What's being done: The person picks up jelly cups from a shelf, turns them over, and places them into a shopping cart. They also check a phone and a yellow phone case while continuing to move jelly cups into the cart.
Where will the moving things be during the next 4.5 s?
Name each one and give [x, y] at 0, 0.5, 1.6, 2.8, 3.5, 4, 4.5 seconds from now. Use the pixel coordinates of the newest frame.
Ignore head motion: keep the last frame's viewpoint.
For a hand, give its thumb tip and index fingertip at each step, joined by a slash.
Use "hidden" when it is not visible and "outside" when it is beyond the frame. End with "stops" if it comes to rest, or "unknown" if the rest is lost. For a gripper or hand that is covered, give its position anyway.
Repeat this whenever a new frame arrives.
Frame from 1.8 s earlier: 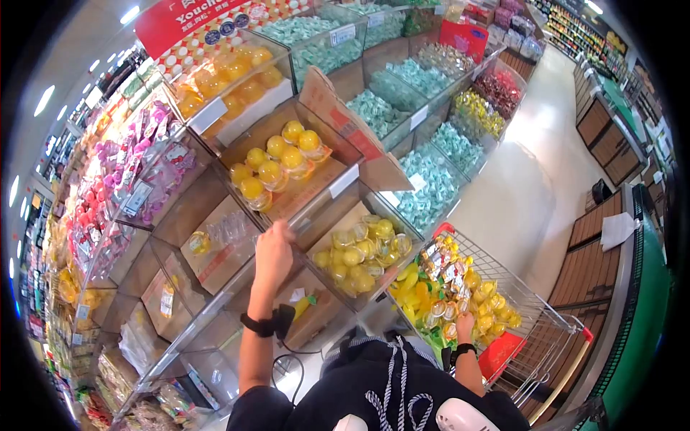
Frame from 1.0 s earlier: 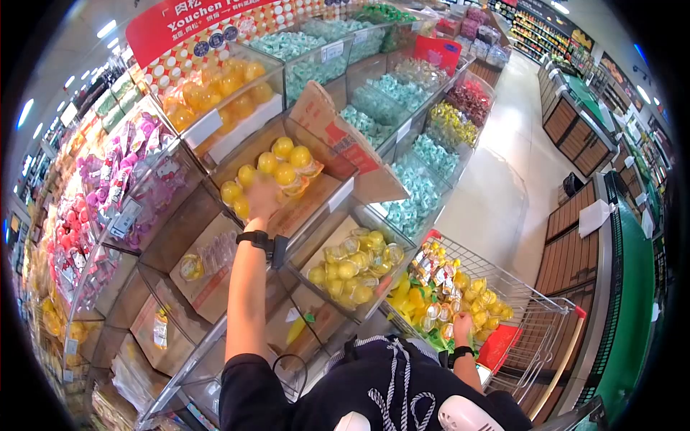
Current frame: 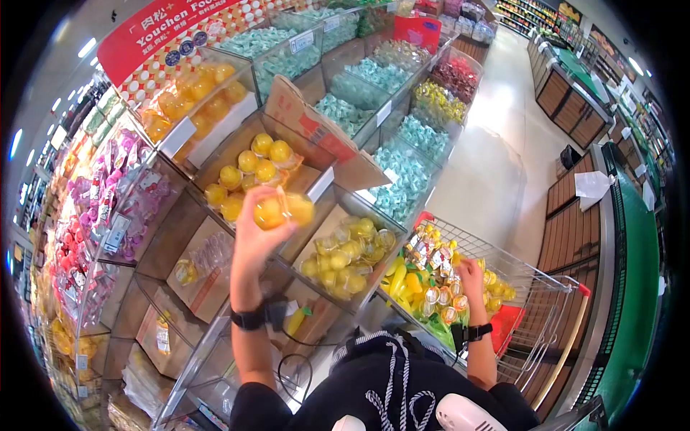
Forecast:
orange jelly cup: [268, 213] [373, 283] [392, 266] [431, 270] [426, 291] [445, 291] [432, 294]
orange jelly cup: [299, 209] [407, 281] [427, 269] [470, 315] [436, 313] hidden hidden
left hand: [295, 225]/[276, 194] [400, 305]/[381, 250] [380, 256]/[391, 245] [428, 261]/[428, 259] [424, 287]/[425, 282] [444, 289]/[445, 286] [425, 293]/[427, 288]
right hand: [461, 267]/[461, 262] [404, 306]/[408, 259] [426, 283]/[431, 251] [471, 309]/[477, 315] [439, 311]/[442, 308] [456, 286]/[457, 283] [435, 299]/[431, 287]

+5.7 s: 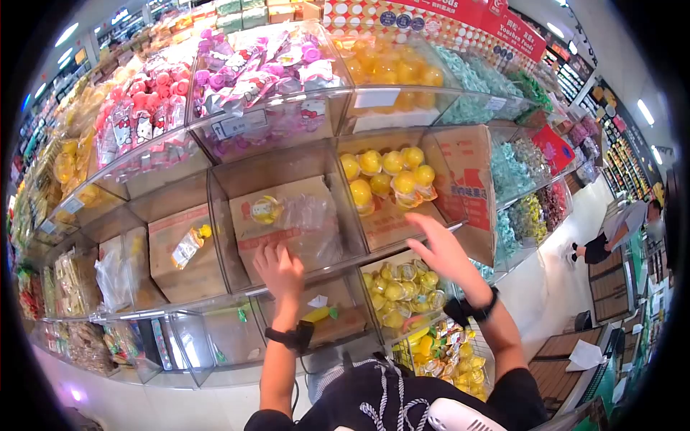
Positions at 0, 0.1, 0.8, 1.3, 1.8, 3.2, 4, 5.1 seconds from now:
orange jelly cup: hidden hidden hidden [441, 291] outside [397, 354] [413, 340] [467, 344]
orange jelly cup: hidden hidden hidden [465, 280] [550, 348] [497, 341] [452, 328] [492, 338]
left hand: [289, 253]/[282, 242] [289, 252]/[281, 242] [291, 256]/[289, 244] [402, 309]/[392, 264] outside [413, 383]/[380, 322] [414, 355]/[398, 321] [460, 361]/[463, 317]
right hand: [412, 245]/[412, 217] [379, 216]/[376, 181] [376, 219]/[378, 189] [446, 313]/[461, 257] [518, 395]/[566, 329] [525, 359]/[497, 304] [474, 326]/[456, 302] [502, 328]/[483, 318]

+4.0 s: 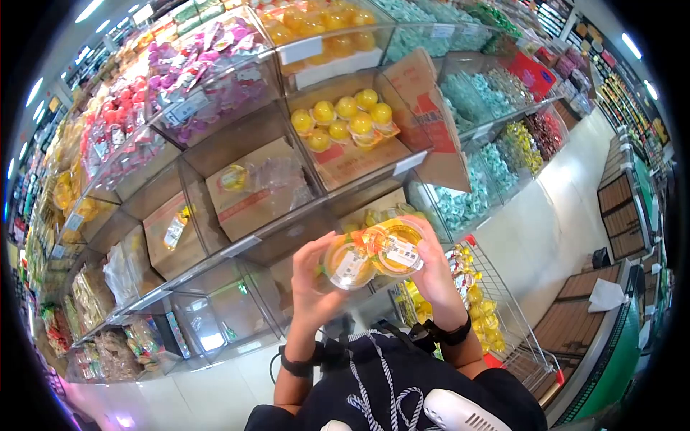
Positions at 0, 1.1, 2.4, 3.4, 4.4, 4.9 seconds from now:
orange jelly cup: [349, 262] [428, 268] hidden hidden hidden hidden
orange jelly cup: [397, 247] [465, 262] [440, 328] hidden hidden hidden
orange jelly cup: [362, 126] [362, 126] [362, 126] [362, 126] [361, 133] [368, 140]
left hand: [358, 281]/[325, 240] [421, 289]/[417, 237] [403, 289]/[404, 278] [265, 193]/[260, 186] [265, 195]/[261, 191] [271, 195]/[265, 191]
right hand: [420, 240]/[399, 217] [474, 248]/[450, 239] [430, 336]/[439, 331] [413, 182]/[410, 174] [361, 150]/[350, 122] [365, 153]/[363, 126]

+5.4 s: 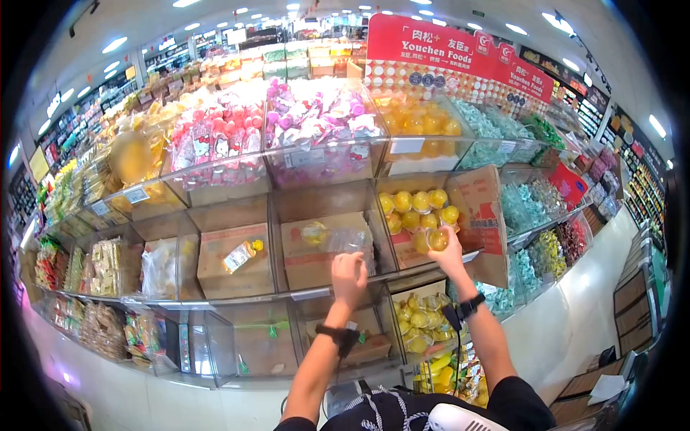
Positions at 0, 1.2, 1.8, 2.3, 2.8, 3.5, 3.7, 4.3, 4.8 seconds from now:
orange jelly cup: [423, 242] [467, 336] [455, 336] [449, 334] [448, 336] [448, 342] [448, 340] [442, 344] [449, 339]
orange jelly cup: [438, 238] [492, 323] [478, 337] [485, 327] [486, 331] [483, 325] [489, 333] [485, 342] [486, 339]
left hand: [367, 267]/[361, 254] [467, 330]/[470, 320] [454, 322]/[456, 319] [456, 344]/[451, 313] [445, 308]/[461, 322] [452, 316]/[467, 331] [452, 314]/[465, 334] [448, 317]/[464, 329] [447, 312]/[464, 328]
right hand: [429, 250]/[441, 231] [489, 337]/[497, 311] [471, 352]/[485, 324] [503, 314]/[485, 311] [507, 316]/[486, 311] [504, 315]/[484, 307] [505, 342]/[491, 310] [488, 358]/[494, 321] [488, 356]/[498, 319]

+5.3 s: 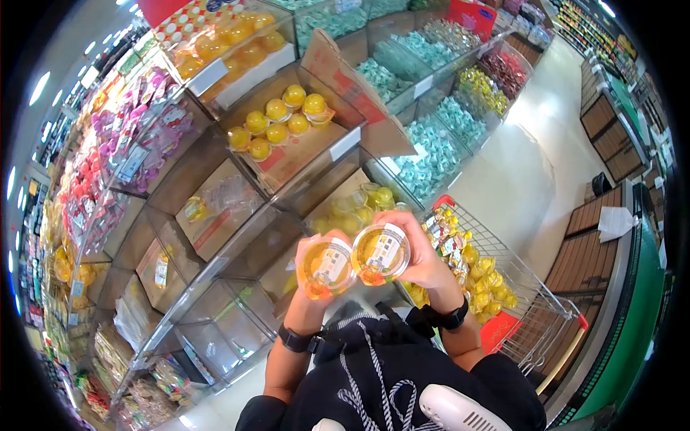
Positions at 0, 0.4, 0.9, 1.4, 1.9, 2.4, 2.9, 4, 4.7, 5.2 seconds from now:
orange jelly cup: [327, 265] [369, 249] [384, 264] [401, 272] [403, 270] [410, 269] [408, 265] [403, 265] [402, 265] [420, 272]
orange jelly cup: [381, 252] [456, 245] [454, 303] [443, 306] stops
phone in a yellow case: hidden [459, 343] [459, 343] [462, 342] [451, 354] [456, 347] [457, 347] [459, 341] [460, 341] [459, 335]
left hand: [311, 233]/[341, 248] [354, 236]/[374, 240] [374, 255]/[389, 261] [393, 260]/[405, 269] [397, 257]/[408, 266] [404, 256]/[414, 266] [403, 253]/[413, 264] [397, 252]/[406, 262] [396, 252]/[406, 262] [420, 260]/[423, 266]
right hand: [383, 280]/[381, 219] [453, 250]/[457, 234] [454, 303]/[456, 290] [461, 324]/[464, 322] [463, 367]/[463, 369] [458, 369]/[472, 357] [457, 370]/[468, 358] [460, 356]/[468, 341] [460, 356]/[469, 342] [454, 319]/[460, 311]

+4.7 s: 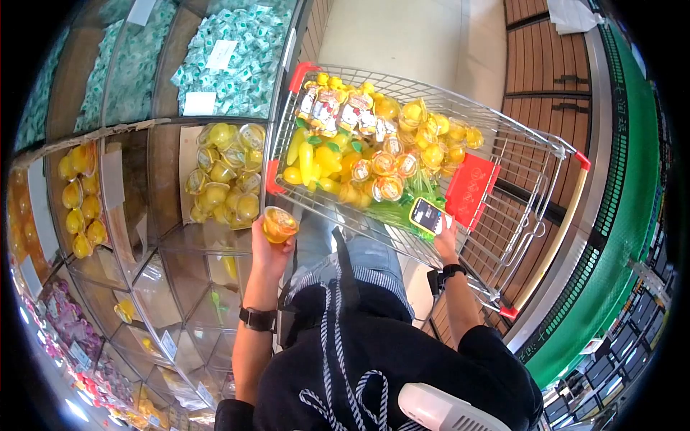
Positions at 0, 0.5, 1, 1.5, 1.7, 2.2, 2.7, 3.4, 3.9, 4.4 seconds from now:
orange jelly cup: [279, 225] [303, 225] [351, 202] [366, 174] hidden hidden hidden hidden hidden hidden
orange jelly cup: [82, 158] [82, 158] [82, 158] [82, 158] [82, 158] [82, 158] [86, 164] [93, 188] [101, 189] [83, 286]
left hand: [261, 216]/[281, 217] [292, 212]/[304, 209] [300, 223]/[300, 219] [177, 319]/[169, 313] [149, 343]/[139, 342] [136, 336]/[132, 340] [133, 336]/[135, 339] [134, 335]/[136, 337] [136, 333]/[135, 334] [130, 345]/[129, 345]
right hand: [439, 234]/[443, 213] [401, 217]/[406, 200] [352, 203]/[353, 190] [360, 182]/[365, 180] [310, 187]/[317, 177] [85, 247]/[68, 236] [97, 181]/[77, 170] [96, 208]/[81, 196] [109, 214]/[93, 197] [85, 313]/[65, 292]

